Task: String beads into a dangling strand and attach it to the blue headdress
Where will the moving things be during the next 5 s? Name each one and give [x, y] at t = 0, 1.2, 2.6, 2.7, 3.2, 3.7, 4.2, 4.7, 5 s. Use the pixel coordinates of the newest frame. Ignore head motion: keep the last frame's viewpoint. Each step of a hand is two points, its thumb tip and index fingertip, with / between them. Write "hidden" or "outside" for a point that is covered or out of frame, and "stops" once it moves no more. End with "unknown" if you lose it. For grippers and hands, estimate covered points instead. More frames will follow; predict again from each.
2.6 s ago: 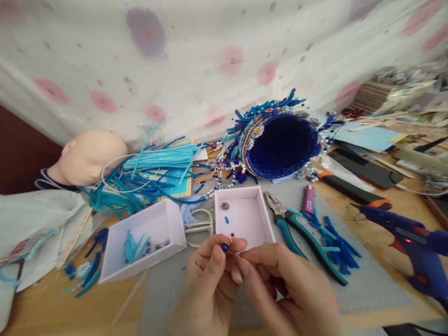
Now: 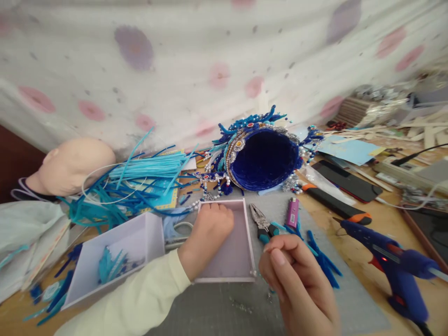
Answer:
thin metal pin strung with beads: hidden [184, 315] [210, 313] hidden hidden hidden hidden hidden [224, 278]
left hand: [220, 218]/[225, 220] [170, 312]/[173, 302] [197, 309]/[211, 325] [200, 304]/[214, 324] [220, 230]/[225, 223] [232, 215]/[233, 219] [227, 213]/[228, 219] [193, 227]/[192, 263] [204, 256]/[209, 256]
right hand: [278, 249]/[267, 252] [192, 318]/[179, 333] [206, 323]/[198, 334] [213, 321]/outside [295, 266]/[281, 284] [319, 258]/[304, 276] [305, 256]/[295, 276] unknown

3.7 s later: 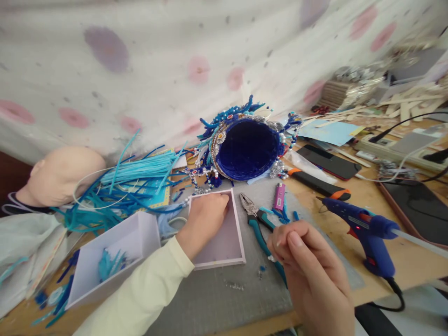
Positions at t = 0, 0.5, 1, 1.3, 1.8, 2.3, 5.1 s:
thin metal pin strung with beads: hidden hidden hidden [208, 258] [186, 263] [189, 266] hidden
small white pearl bead: hidden hidden hidden [190, 245] [171, 255] [175, 261] hidden
left hand: [222, 205]/[224, 210] [218, 204]/[220, 210] [179, 219]/[181, 251] [189, 242]/[196, 242] [172, 253]/[175, 247] [173, 263]/[177, 253] [164, 275]/[178, 293]
right hand: [291, 231]/[279, 248] [280, 231]/[273, 249] unknown

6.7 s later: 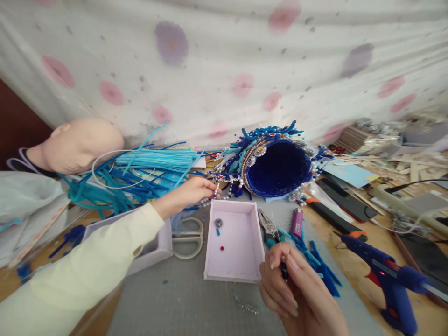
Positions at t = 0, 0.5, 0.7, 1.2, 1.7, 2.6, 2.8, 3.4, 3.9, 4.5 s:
thin metal pin strung with beads: [284, 270] [279, 271] [278, 272] [277, 273] [263, 258] [246, 260] [248, 264] [259, 261] [265, 270] [279, 271]
round dark blue bead: hidden hidden hidden hidden hidden [246, 247] [248, 249] hidden hidden [262, 253]
small dark blue bead: hidden hidden hidden hidden hidden [243, 235] [245, 237] [251, 234] [257, 247] [258, 248]
left hand: [214, 196]/[221, 197] [203, 192]/[216, 187] [205, 191]/[214, 185] [202, 192]/[215, 185] [218, 193]/[218, 188] [251, 207]/[256, 214] [252, 208]/[259, 214] [259, 246]/[261, 261] [268, 252]/[264, 270] [266, 260]/[278, 262]
right hand: [284, 250]/[273, 269] [279, 250]/[268, 273] [277, 250]/[267, 273] [276, 251]/[266, 274] [283, 235]/[248, 245] [252, 254]/[226, 253] [250, 252]/[230, 263] [257, 249]/[252, 273] [265, 262]/[261, 286] [269, 253]/[288, 295]

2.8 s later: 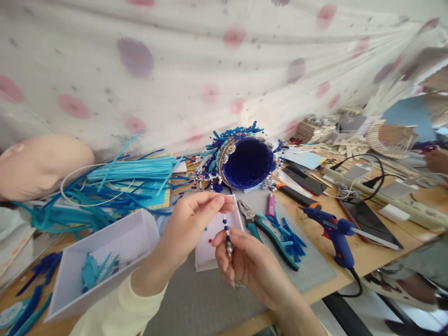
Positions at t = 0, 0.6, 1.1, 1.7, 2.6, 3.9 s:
thin metal pin strung with beads: [228, 240] [237, 236] [243, 242] [254, 241] [272, 224] hidden
round dark blue bead: [226, 228] hidden hidden [239, 230] [231, 249] [231, 249]
small dark blue bead: [225, 221] [230, 218] [237, 228] [238, 229] hidden [227, 204]
left hand: [227, 195]/[232, 200] [236, 225]/[239, 237] [243, 228]/[242, 243] [243, 234]/[253, 234] [223, 225]/[232, 227] [188, 243]/[182, 247]
right hand: [229, 231]/[214, 244] [233, 226]/[232, 246] [241, 236]/[241, 255] [245, 230]/[263, 258] [267, 210]/[266, 218] [264, 210]/[262, 222]

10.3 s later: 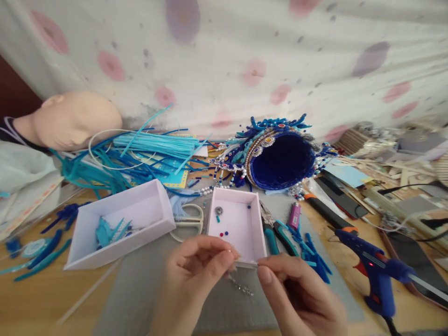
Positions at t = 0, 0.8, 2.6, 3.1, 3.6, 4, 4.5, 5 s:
thin metal pin strung with beads: [248, 264] [232, 260] hidden hidden hidden hidden [273, 305] [300, 289]
small white pearl bead: [230, 251] [219, 253] hidden hidden hidden hidden hidden hidden
left hand: [238, 249]/[232, 250] [223, 250]/[224, 246] [228, 268]/[243, 275] [213, 267]/[213, 281] [213, 261]/[220, 280] [209, 249]/[215, 250] [258, 273]/[273, 283] [223, 222]/[227, 223]
right hand: [254, 268]/[254, 272] [244, 266]/[238, 270] unknown

